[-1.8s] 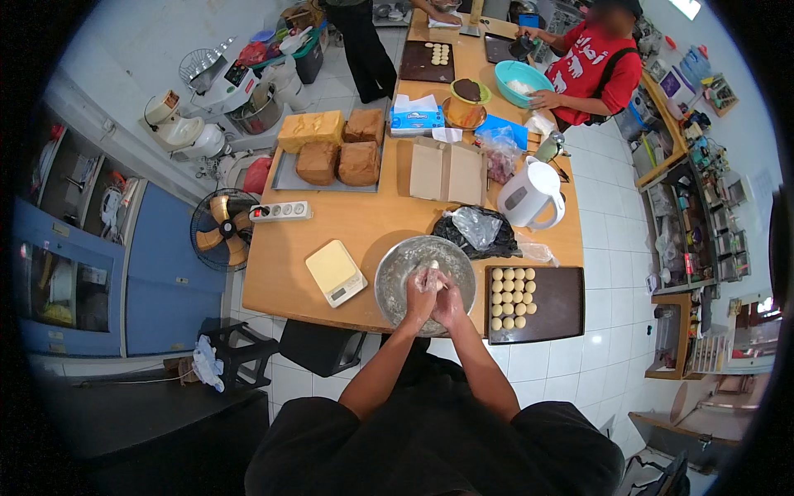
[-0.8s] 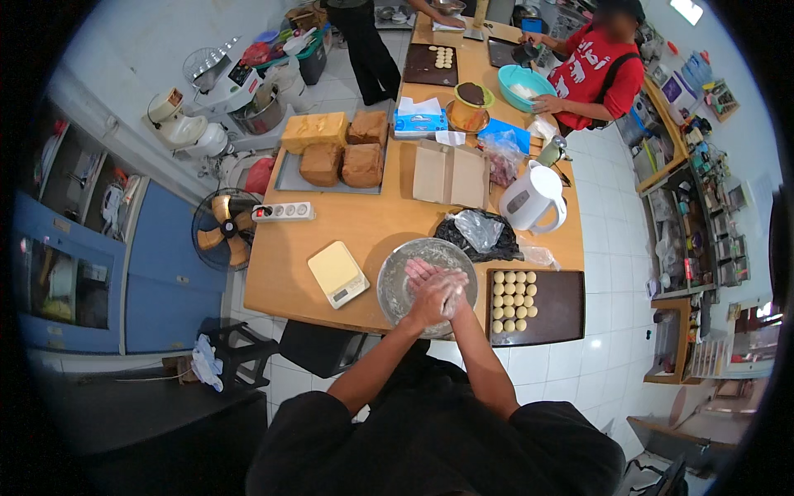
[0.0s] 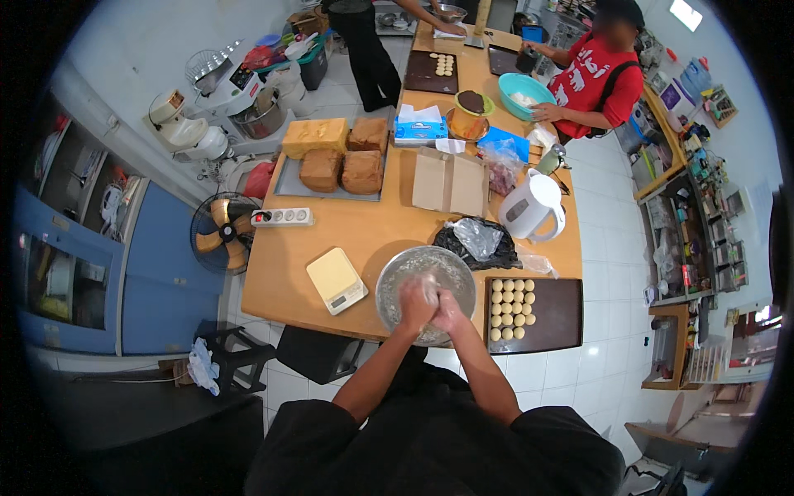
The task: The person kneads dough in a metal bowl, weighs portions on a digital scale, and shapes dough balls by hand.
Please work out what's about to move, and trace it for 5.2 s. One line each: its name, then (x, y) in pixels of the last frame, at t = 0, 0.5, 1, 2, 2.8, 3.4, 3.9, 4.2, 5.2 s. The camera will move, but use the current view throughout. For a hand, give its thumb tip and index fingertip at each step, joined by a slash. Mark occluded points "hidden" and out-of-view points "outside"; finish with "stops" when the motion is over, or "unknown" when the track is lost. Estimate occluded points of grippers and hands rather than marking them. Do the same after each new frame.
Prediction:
left hand: (441, 293)/(434, 274) (441, 298)/(445, 285) (443, 295)/(446, 283) (450, 296)/(454, 288) (444, 295)/(445, 293) (421, 265)/(432, 269) (454, 289)/(455, 283) (449, 290)/(451, 274) (420, 266)/(431, 279)
right hand: (435, 281)/(413, 280) (434, 281)/(416, 280) (432, 285)/(414, 286) (433, 286)/(417, 283) (466, 277)/(435, 275) (466, 279)/(438, 276) (445, 275)/(420, 270) (441, 274)/(413, 275) (467, 276)/(435, 275)

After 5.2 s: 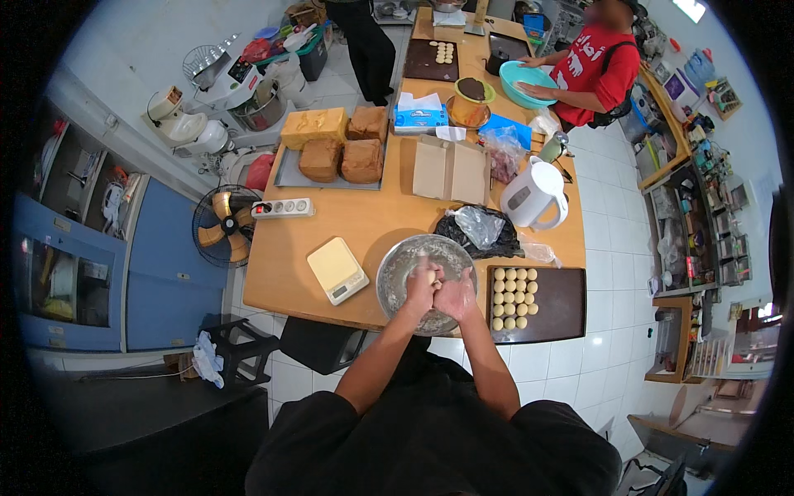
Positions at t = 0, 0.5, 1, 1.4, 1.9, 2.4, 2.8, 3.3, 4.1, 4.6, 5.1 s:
small dough ball: (432, 278) hidden hidden hidden hidden hidden hidden (409, 277) (425, 283) (435, 286) (426, 285)
left hand: (421, 254)/(433, 268) (451, 277)/(453, 273) (450, 276)/(453, 266) (458, 296)/(460, 283) (452, 290)/(453, 277) (450, 285)/(457, 278) (423, 265)/(433, 273) (400, 259)/(410, 269) (425, 256)/(427, 259) (413, 261)/(435, 263) (390, 266)/(398, 257)
right hand: (469, 264)/(437, 263) (454, 263)/(430, 258) (442, 265)/(422, 260) (440, 269)/(423, 261) (439, 271)/(423, 266) (440, 272)/(420, 271) (469, 268)/(437, 270) (470, 271)/(441, 267) (477, 279)/(451, 271) (446, 269)/(430, 265) (434, 267)/(414, 262)

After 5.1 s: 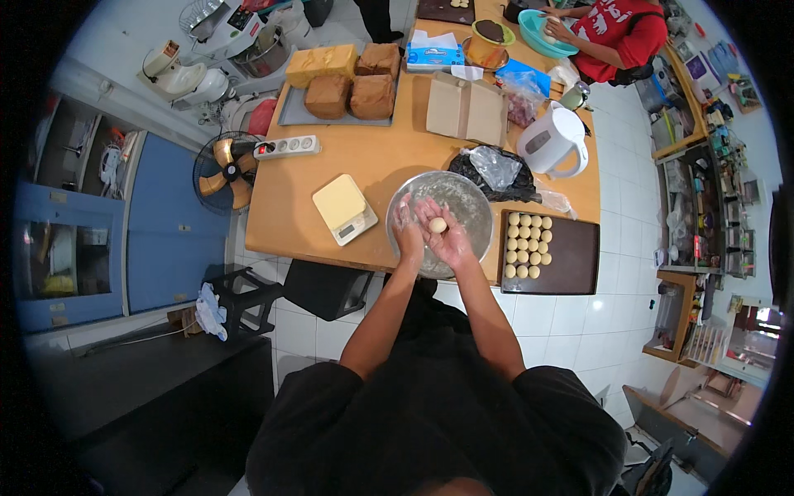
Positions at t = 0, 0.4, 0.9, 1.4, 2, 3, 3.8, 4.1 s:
small dough ball: (438, 224) (434, 225) (422, 218) (452, 244) (426, 233) hidden hidden hidden
left hand: (401, 203)/(409, 195) (411, 199)/(435, 191) (413, 199)/(423, 211) (454, 210)/(460, 222) (422, 215)/(430, 219) (458, 238)/(463, 228) (449, 227)/(453, 224) (430, 215)/(442, 217)
right hand: (447, 206)/(427, 200) (452, 206)/(441, 199) (490, 210)/(463, 198) (460, 217)/(444, 215) (452, 211)/(440, 212) (452, 226)/(433, 222) (448, 225)/(432, 222) (447, 219)/(430, 218)

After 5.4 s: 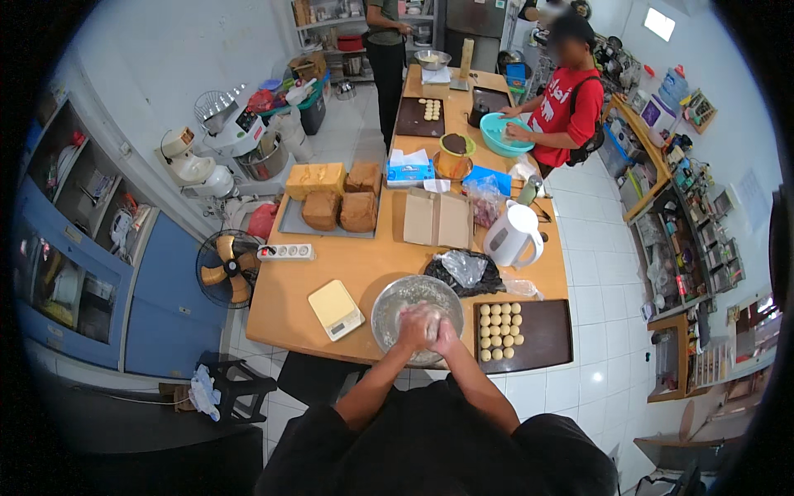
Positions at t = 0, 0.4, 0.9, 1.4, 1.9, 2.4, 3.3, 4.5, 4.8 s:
small dough ball: hidden hidden (409, 316) (404, 309) (402, 298) (429, 328) (517, 350) stops
left hand: (437, 322)/(439, 311) (437, 314)/(441, 310) (402, 301)/(407, 307) (393, 288)/(404, 300) (393, 283)/(406, 292) (415, 300)/(422, 309) (417, 322)/(421, 326) (427, 331)/(415, 301) (427, 341)/(427, 321)
right hand: (428, 312)/(410, 309) (434, 307)/(412, 308) (457, 296)/(426, 297) (445, 299)/(419, 301) (434, 295)/(408, 293) (430, 317)/(421, 314) (518, 346)/(522, 346) (485, 326)/(497, 323) (456, 327)/(462, 317)

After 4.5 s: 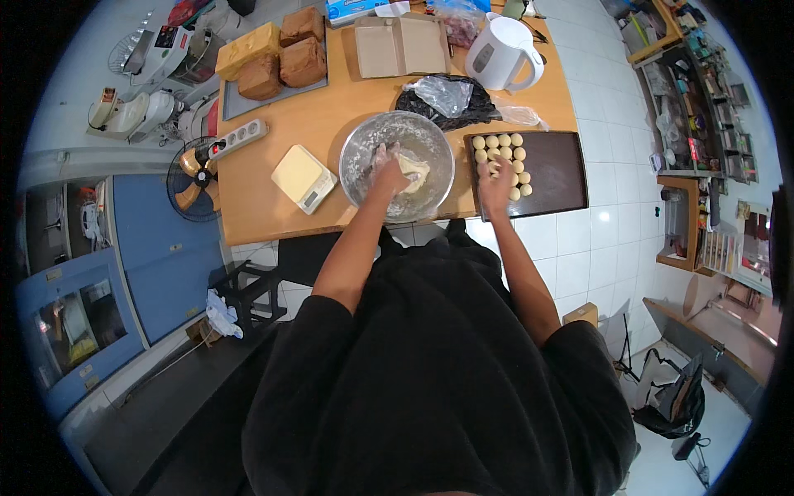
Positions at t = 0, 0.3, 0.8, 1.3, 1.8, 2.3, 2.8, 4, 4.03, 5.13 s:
large lump of dough: (411, 171) (421, 180) (415, 181) (411, 199) (414, 196) (417, 181) (416, 195) (417, 179) (417, 178) (404, 197)
left hand: (414, 176)/(393, 144) (417, 187)/(412, 164) (414, 180)/(405, 157) (416, 181)/(413, 183) (418, 202)/(409, 181) (424, 174)/(413, 170) (422, 199)/(417, 194) (418, 182)/(409, 159) (419, 184)/(414, 161) (405, 203)/(406, 189)
right hand: (482, 163)/(496, 158) (447, 167)/(452, 155) (446, 167)/(448, 157) (446, 167)/(447, 158) (448, 167)/(451, 161) (449, 173)/(453, 173) (450, 169)/(454, 164) (443, 166)/(446, 162) stops

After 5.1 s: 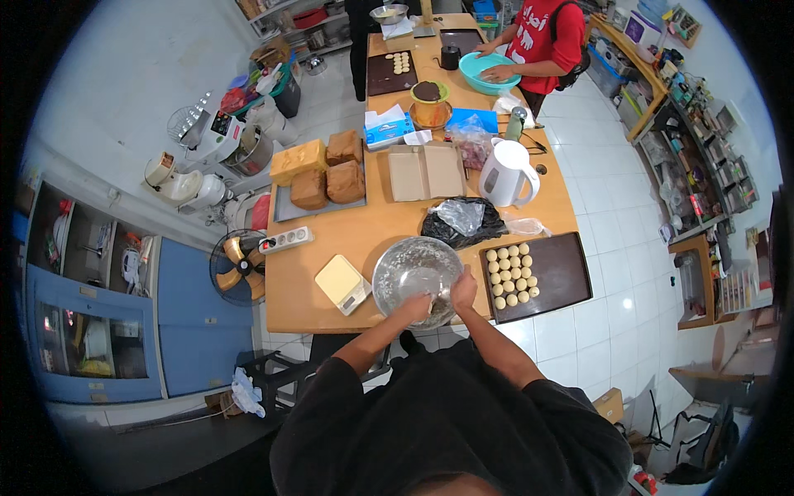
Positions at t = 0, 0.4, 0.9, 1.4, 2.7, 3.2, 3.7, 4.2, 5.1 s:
large lump of dough: (429, 305) (440, 302) (438, 303) (439, 288) (439, 288) (430, 294) (442, 292) (442, 295) (413, 277)
left hand: (430, 311)/(431, 298) (437, 307)/(442, 287) (446, 301)/(441, 297) (438, 274)/(434, 280) (435, 271)/(433, 280) (430, 292)/(432, 286) (445, 285)/(441, 285) (446, 283)/(440, 286) (407, 255)/(416, 258)
right hand: (462, 277)/(463, 271) (461, 274)/(463, 272) (458, 273)/(461, 269) (458, 295)/(463, 288) (457, 286)/(460, 280) (460, 285)/(463, 280) (463, 284)/(467, 277) (464, 288)/(469, 285) (454, 291)/(464, 283)

